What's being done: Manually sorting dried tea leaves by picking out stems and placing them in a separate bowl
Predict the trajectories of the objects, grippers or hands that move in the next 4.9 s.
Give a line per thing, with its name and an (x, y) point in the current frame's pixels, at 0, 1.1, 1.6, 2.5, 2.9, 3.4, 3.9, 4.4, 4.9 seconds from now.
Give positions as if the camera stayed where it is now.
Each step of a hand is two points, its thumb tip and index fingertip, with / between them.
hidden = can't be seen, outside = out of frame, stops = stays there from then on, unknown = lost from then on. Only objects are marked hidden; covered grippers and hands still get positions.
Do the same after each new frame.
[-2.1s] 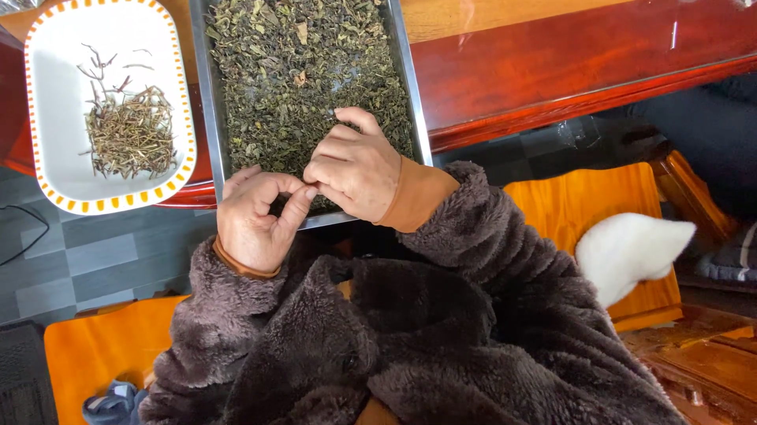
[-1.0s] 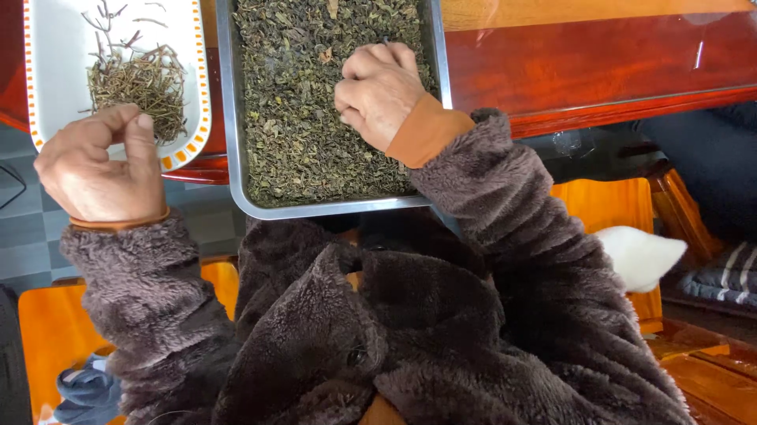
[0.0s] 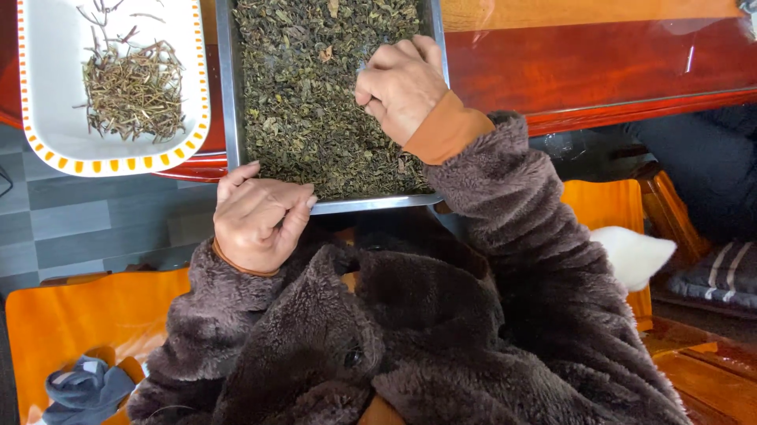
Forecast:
left hand: (308, 194)/(310, 196) (322, 160)/(320, 160) (345, 140)/(344, 134) (360, 142)/(355, 136) (342, 135)/(343, 136) (163, 87)/(150, 104) (279, 113)/(272, 128) (362, 148)/(345, 135) (355, 145)/(352, 147)
right hand: (366, 106)/(363, 106) (359, 119)/(356, 110) (355, 130)/(355, 128) (364, 134)/(360, 140) (357, 133)/(348, 143) (351, 129)/(359, 134) (365, 104)/(367, 116) (347, 127)/(363, 140) (365, 133)/(372, 147)

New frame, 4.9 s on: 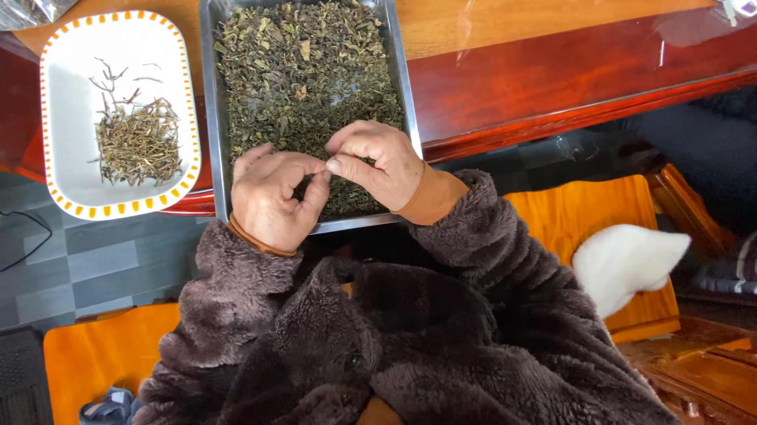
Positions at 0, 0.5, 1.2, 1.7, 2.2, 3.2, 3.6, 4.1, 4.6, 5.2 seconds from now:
white bowl with orange-striped rim: (119, 116) (119, 116) (119, 116) (119, 116) (119, 116) (119, 116) (119, 116) (123, 120) (135, 142) (136, 145)
left hand: (325, 171)/(322, 173) (327, 204)/(332, 211) (276, 244)/(273, 239) (275, 245)/(274, 242) (284, 238)/(283, 239) (273, 241)/(274, 240) (213, 212)/(176, 189) (194, 199)/(192, 195) (208, 224)/(204, 219) (284, 230)/(283, 229)
right hand: (329, 160)/(340, 172) (366, 166)/(368, 152) (366, 198)/(367, 171) (360, 209)/(364, 178) (364, 193)/(367, 174) (370, 176)/(373, 160) (341, 220)/(354, 168) (359, 213)/(371, 198) (357, 191)/(370, 185) (349, 120)/(343, 116)

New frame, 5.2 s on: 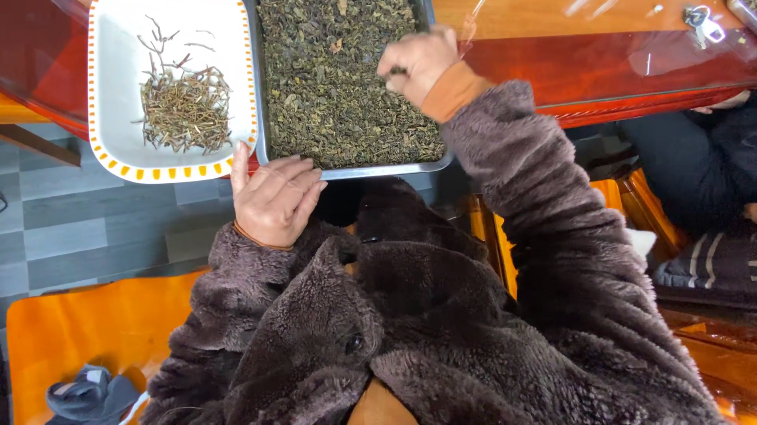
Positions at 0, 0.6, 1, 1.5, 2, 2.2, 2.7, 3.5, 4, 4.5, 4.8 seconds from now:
right hand: (380, 85)/(376, 80) (383, 66)/(389, 67) (365, 85)/(334, 89) (385, 83)/(376, 71) (368, 65)/(356, 57) (380, 50)/(375, 31) (395, 107)/(395, 102) (386, 65)/(391, 71) (383, 61)/(392, 72) (365, 74)/(373, 82) (392, 64)/(392, 68)

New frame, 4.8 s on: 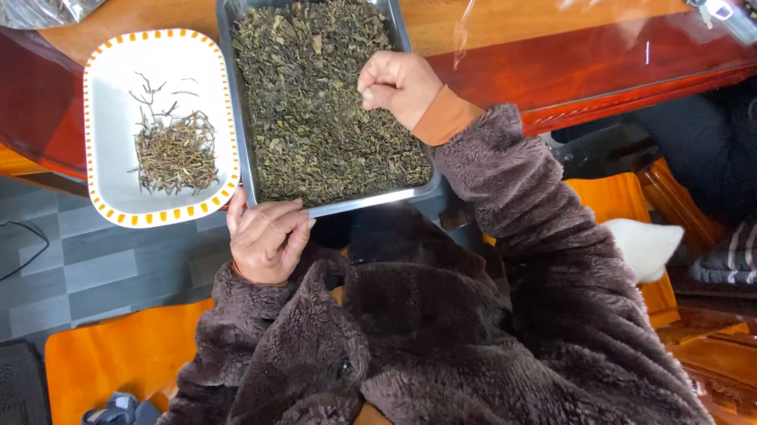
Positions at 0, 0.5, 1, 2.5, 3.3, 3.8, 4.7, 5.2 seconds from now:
left hand: (309, 219)/(308, 217) (310, 219)/(308, 216) (309, 214)/(308, 216) (312, 220)/(309, 212) (308, 220)/(305, 216) (309, 222)/(309, 219) (316, 219)/(313, 213) (364, 142)/(362, 143)
right hand: (365, 92)/(364, 97) (379, 117)/(387, 119) (400, 160)/(393, 149) (362, 140)/(343, 119) (340, 139)/(334, 126) (351, 130)/(345, 121) (367, 102)/(375, 115) (400, 148)/(403, 153)

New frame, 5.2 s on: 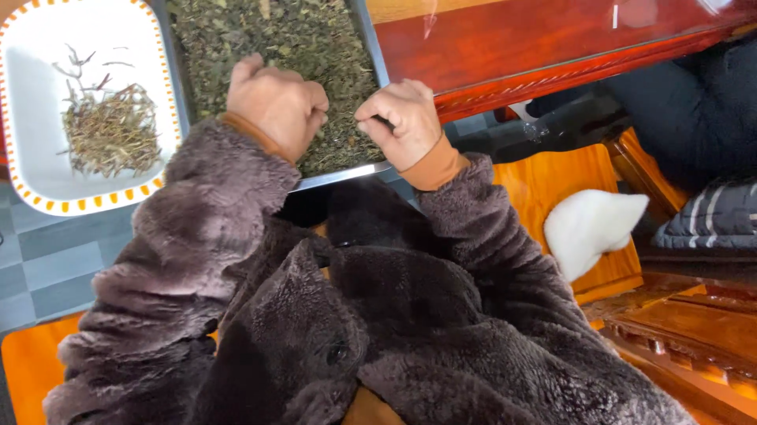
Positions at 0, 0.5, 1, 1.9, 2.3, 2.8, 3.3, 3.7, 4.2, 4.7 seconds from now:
left hand: (322, 114)/(320, 114) (328, 111)/(325, 107) (317, 99)/(316, 109) (448, 329)/(418, 328) (158, 364)/(208, 353) outside/(86, 350) (179, 89)/(189, 116) (242, 132)/(229, 124) (269, 116)/(230, 135) (225, 126)/(233, 166)
right hand: (357, 118)/(362, 123) (349, 132)/(350, 130) (351, 133)/(351, 131) (332, 132)/(335, 132) (343, 123)/(345, 124) (361, 125)/(364, 126) (338, 136)/(344, 138) (356, 141)/(359, 141) (360, 139)/(363, 144) (334, 97)/(341, 105)

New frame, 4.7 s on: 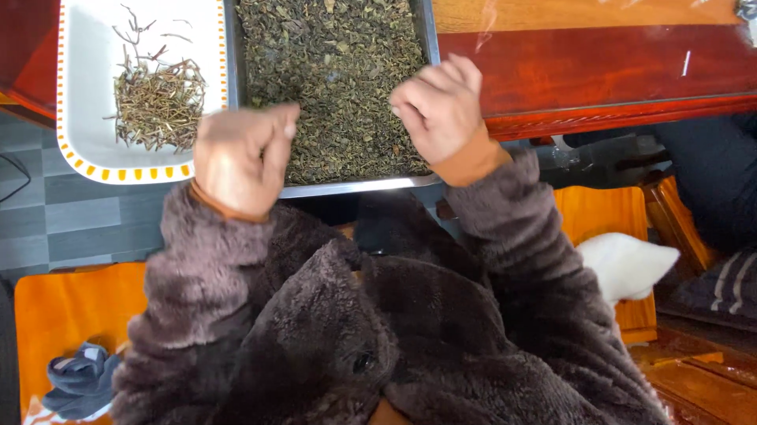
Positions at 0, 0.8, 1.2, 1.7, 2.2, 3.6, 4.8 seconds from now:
left hand: (286, 115)/(285, 156) (301, 158)/(308, 157) (338, 130)/(334, 122) (343, 128)/(336, 136) (270, 118)/(266, 123) (305, 188)/(310, 183) (319, 198)/(318, 188)
right hand: (393, 100)/(398, 110) (371, 90)/(369, 99) (343, 129)/(340, 126) (349, 130)/(349, 128) (368, 122)/(370, 122) (363, 174)/(363, 139) (365, 146)/(362, 126)

